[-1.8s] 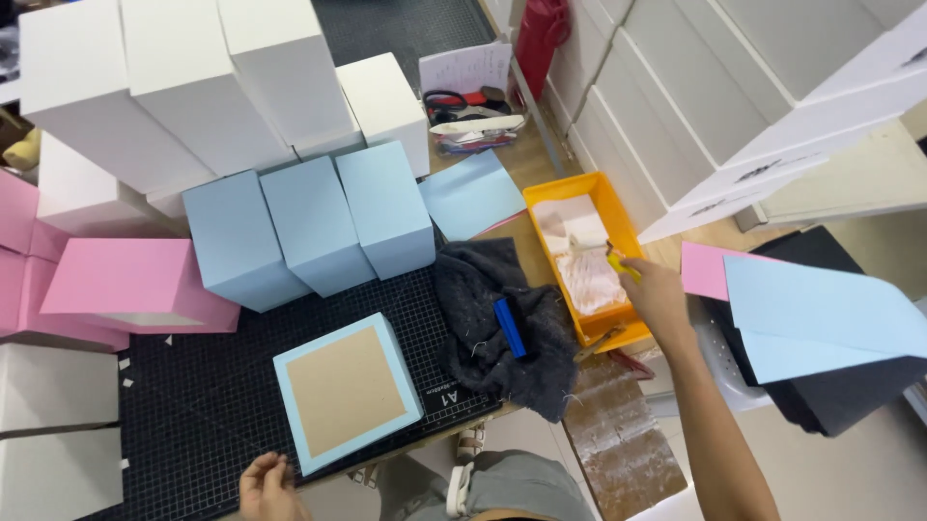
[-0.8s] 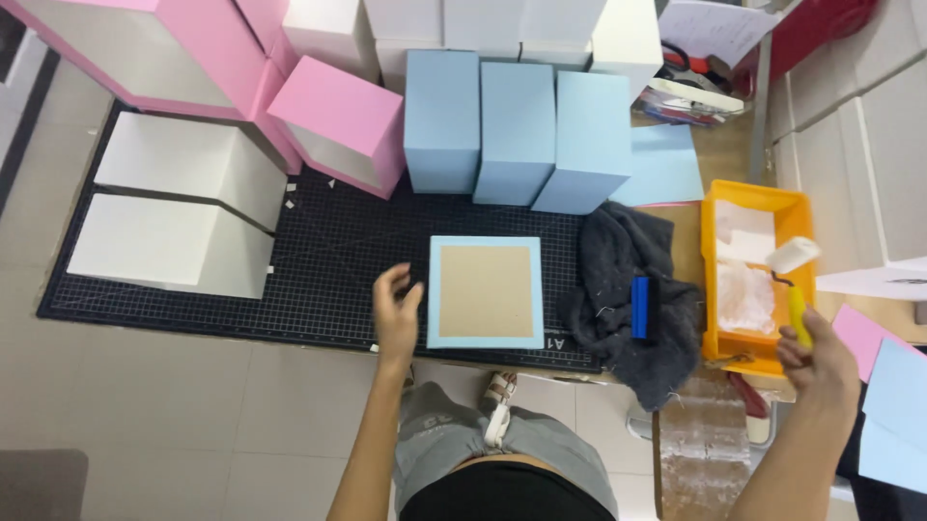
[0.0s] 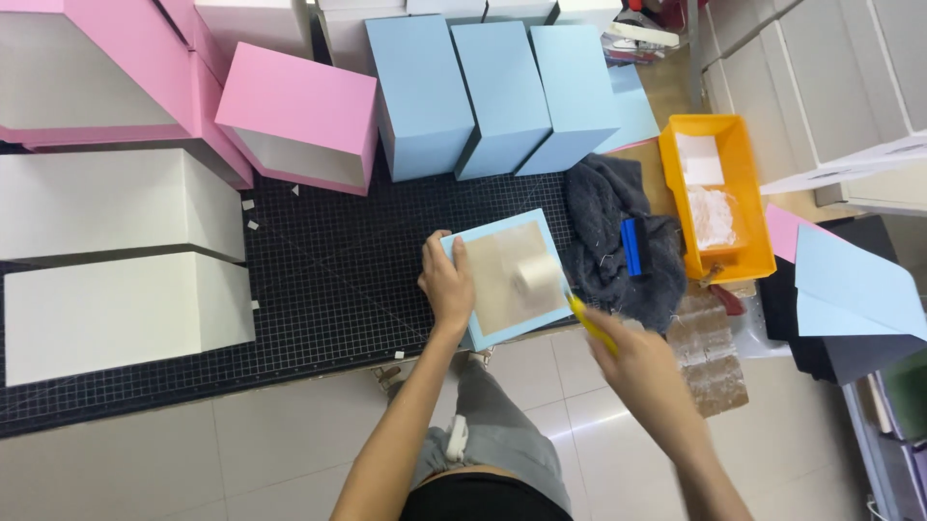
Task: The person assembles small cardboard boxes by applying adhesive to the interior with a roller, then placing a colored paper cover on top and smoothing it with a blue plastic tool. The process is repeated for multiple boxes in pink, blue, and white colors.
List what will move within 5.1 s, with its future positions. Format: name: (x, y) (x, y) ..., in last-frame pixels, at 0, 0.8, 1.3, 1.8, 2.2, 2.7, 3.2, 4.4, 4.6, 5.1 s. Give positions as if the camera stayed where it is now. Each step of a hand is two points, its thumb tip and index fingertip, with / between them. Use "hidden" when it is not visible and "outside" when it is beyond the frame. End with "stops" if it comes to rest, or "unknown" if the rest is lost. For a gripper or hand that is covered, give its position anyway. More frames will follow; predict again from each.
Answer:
light blue box with bare cardboard panel: (505, 279) (501, 286) (504, 287) (500, 290) (498, 282) (470, 312) stops
glue roller with yellow handle: (571, 298) (562, 337) (489, 276) (490, 324) (564, 249) (526, 346) (521, 364) (483, 259) (568, 261) (582, 262)
left hand: (454, 239)/(448, 235) (514, 357)/(449, 291) (502, 351)/(444, 295) (491, 353)/(442, 290) (467, 352)/(431, 304) (399, 381)/(396, 376) (471, 371)/(471, 368) (461, 363)/(478, 355) (460, 364)/(474, 357) (466, 370)/(476, 358)
right hand: (588, 335)/(578, 308) (577, 363)/(565, 337) (508, 333)/(499, 303) (502, 375)/(495, 341) (574, 299)/(576, 279) (576, 378)/(552, 354) (565, 383)/(533, 369) (530, 268)/(505, 257) (604, 267)/(576, 254) (624, 275)/(601, 258)

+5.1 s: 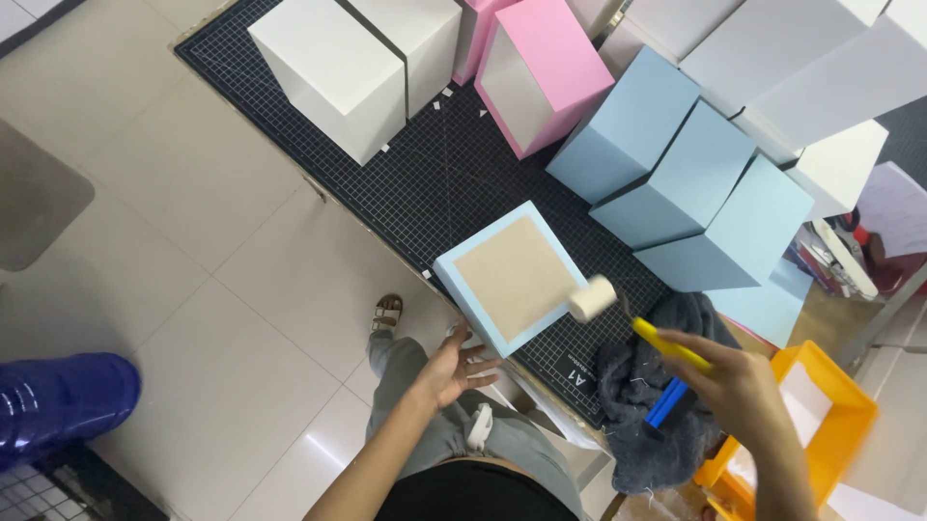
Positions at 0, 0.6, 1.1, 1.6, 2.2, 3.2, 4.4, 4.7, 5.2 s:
light blue box with bare cardboard panel: (511, 281) (518, 280) (539, 281) stops
glue roller with yellow handle: (634, 321) (518, 278) (479, 290) (784, 475) (755, 481) stops
square light blue paper sheet: (768, 307) (768, 307) (768, 307) (768, 307) (753, 285) (583, 291) (552, 282) stops
left hand: (464, 320)/(475, 330) (467, 325)/(479, 339) (428, 334)/(433, 338) (446, 305)/(414, 248) (475, 276)/(449, 217) (553, 253)/(552, 230) (548, 211)/(544, 193) (546, 212)/(551, 201) (540, 211)/(544, 202)
right hand: (660, 360)/(654, 332) (546, 327)/(544, 302) (501, 343)/(495, 317) (773, 504)/(789, 497) (743, 285)/(791, 299) (619, 334)/(633, 329) (613, 277)/(625, 279) (604, 279)/(620, 277) (602, 279)/(617, 277)

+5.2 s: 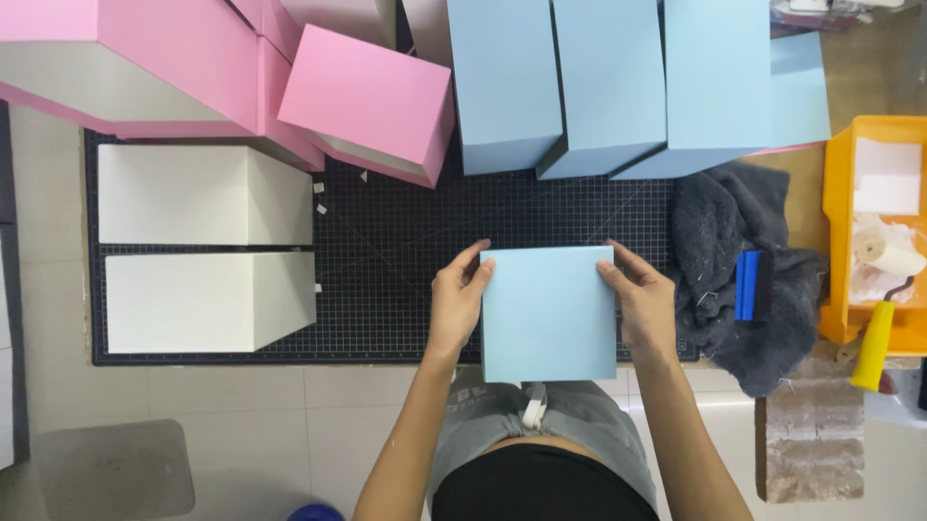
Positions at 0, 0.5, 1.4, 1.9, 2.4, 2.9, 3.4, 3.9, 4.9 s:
light blue box with bare cardboard panel: (547, 314) (547, 314) (547, 314) (547, 314) (547, 314) (547, 314) (547, 314) (547, 314) (547, 288)
square light blue paper sheet: (547, 314) (551, 313) (546, 313) (541, 312) (541, 312) (541, 312) (541, 312) (541, 312) (547, 289)
blue plastic squeegee: (750, 285) (750, 285) (750, 285) (745, 273) (613, 348) (589, 348) (592, 348) (655, 344) (616, 301)
left hand: (490, 263)/(487, 241) (512, 361)/(479, 298) (510, 369)/(478, 306) (515, 353)/(456, 274) (585, 296)/(611, 260) (584, 293)/(605, 254) (583, 289)/(610, 246) (554, 279)/(587, 267) (574, 238)/(572, 226)
right hand: (598, 263)/(611, 242) (584, 366)/(603, 314) (588, 370)/(605, 316) (736, 283)/(769, 272) (620, 358)/(651, 325) (568, 367)/(593, 349) (569, 364)/(589, 347) (646, 347)/(684, 328) (597, 244)/(602, 225)

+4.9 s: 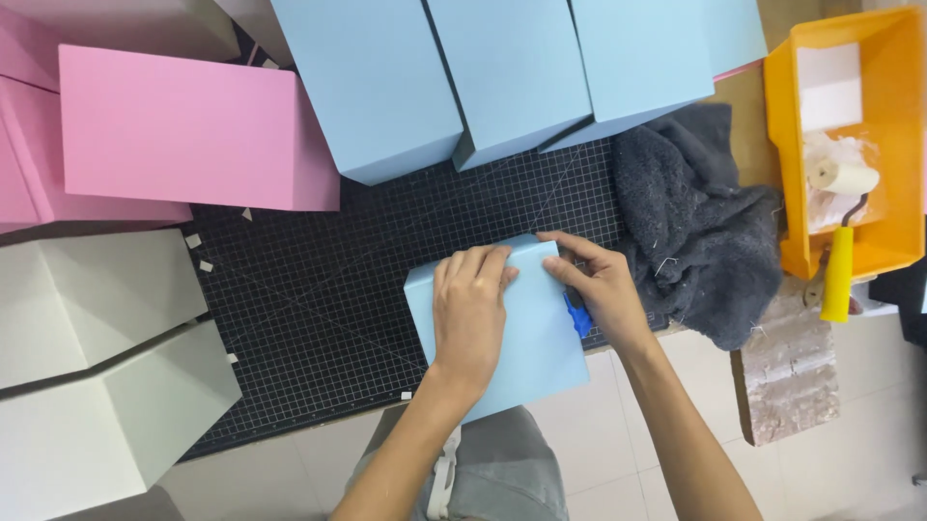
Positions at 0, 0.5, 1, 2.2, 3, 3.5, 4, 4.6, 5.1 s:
light blue box with bare cardboard panel: (498, 327) (501, 329) (500, 333) (438, 395) stops
square light blue paper sheet: (498, 331) (502, 333) (501, 338) (432, 415) stops
blue plastic squeegee: (578, 316) (580, 314) (579, 318) (453, 330) (431, 298) (528, 266) (459, 386) (516, 421) (443, 444)
left hand: (515, 271)/(510, 254) (516, 271)/(511, 255) (515, 272)/(511, 258) (491, 453)/(496, 434) (488, 453)/(499, 444) (486, 446)/(500, 440) (494, 448)/(512, 440) (483, 313)/(478, 274) (490, 307)/(485, 258)
right hand: (544, 264)/(544, 237) (546, 263)/(547, 238) (545, 264)/(546, 240) (489, 308)/(458, 296) (488, 287)/(483, 251) (526, 266)/(527, 224) (513, 369)/(481, 346) (545, 398)/(562, 369) (472, 421)/(481, 403)

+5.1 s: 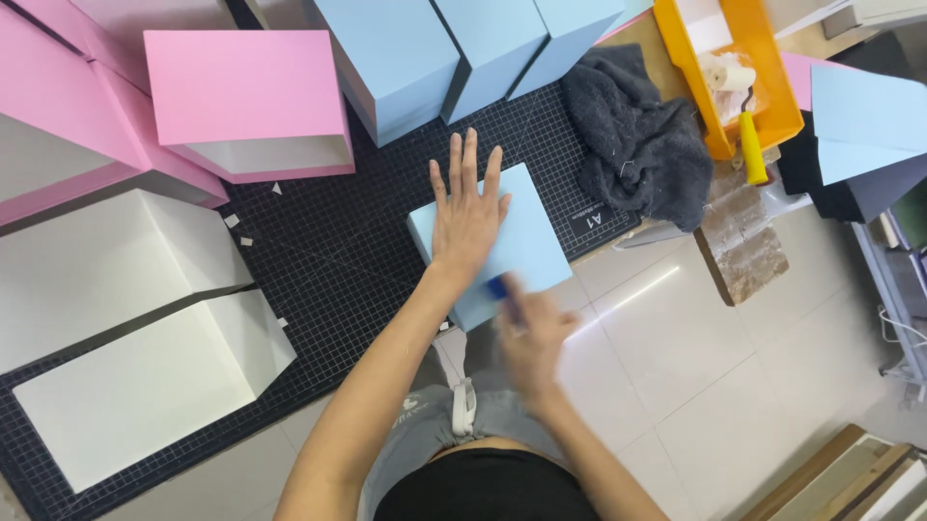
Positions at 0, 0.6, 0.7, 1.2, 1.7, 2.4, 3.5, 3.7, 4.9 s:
blue plastic squeegee: (503, 289) (522, 287) (522, 283) (527, 208) (549, 277) (494, 277) (437, 257) (461, 324) (567, 271)
left hand: (508, 193)/(498, 146) (505, 191)/(493, 144) (499, 191)/(490, 145) (515, 185)/(508, 126) (512, 180)/(508, 122) (500, 181)/(477, 110) (467, 156)/(472, 118) (468, 161)/(472, 121) (485, 207)/(474, 161)
right hand: (514, 297)/(520, 273) (538, 291)/(546, 265) (528, 293)/(534, 262) (541, 207)/(527, 207) (558, 255)/(547, 263) (514, 259)/(493, 268) (468, 251)/(441, 266) (480, 290)/(458, 308) (579, 260)/(579, 243)

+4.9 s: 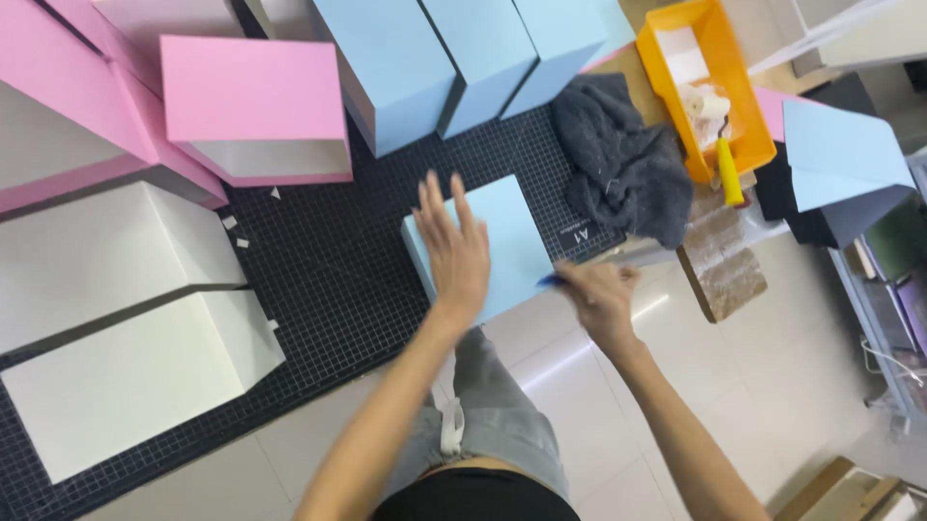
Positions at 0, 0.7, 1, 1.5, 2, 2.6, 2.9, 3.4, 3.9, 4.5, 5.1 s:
square light blue paper sheet: (484, 252) (484, 252) (484, 252) (484, 252) (479, 256) (496, 237) stops
blue plastic squeegee: (552, 281) (458, 191) (424, 226) (421, 242) (555, 208) (505, 183) (452, 204) (470, 224) (480, 211) (436, 269) (437, 178)
left hand: (473, 216)/(464, 170) (513, 345)/(559, 301) (518, 348)/(547, 314) (514, 348)/(545, 312) (511, 318)/(518, 294) (473, 297)/(404, 272) (479, 297)/(406, 265) (478, 297)/(405, 262) (477, 295)/(406, 262) (480, 295)/(406, 267) (481, 297)/(400, 276)
right hand: (563, 271)/(564, 254) (469, 203)/(459, 191) (437, 232)/(427, 227) (424, 243)/(412, 239) (530, 223)/(537, 210) (500, 191)/(504, 162) (466, 215)/(451, 206) (483, 221)/(470, 217) (493, 211)/(480, 208) (452, 249)/(428, 226) (446, 198)/(430, 173)

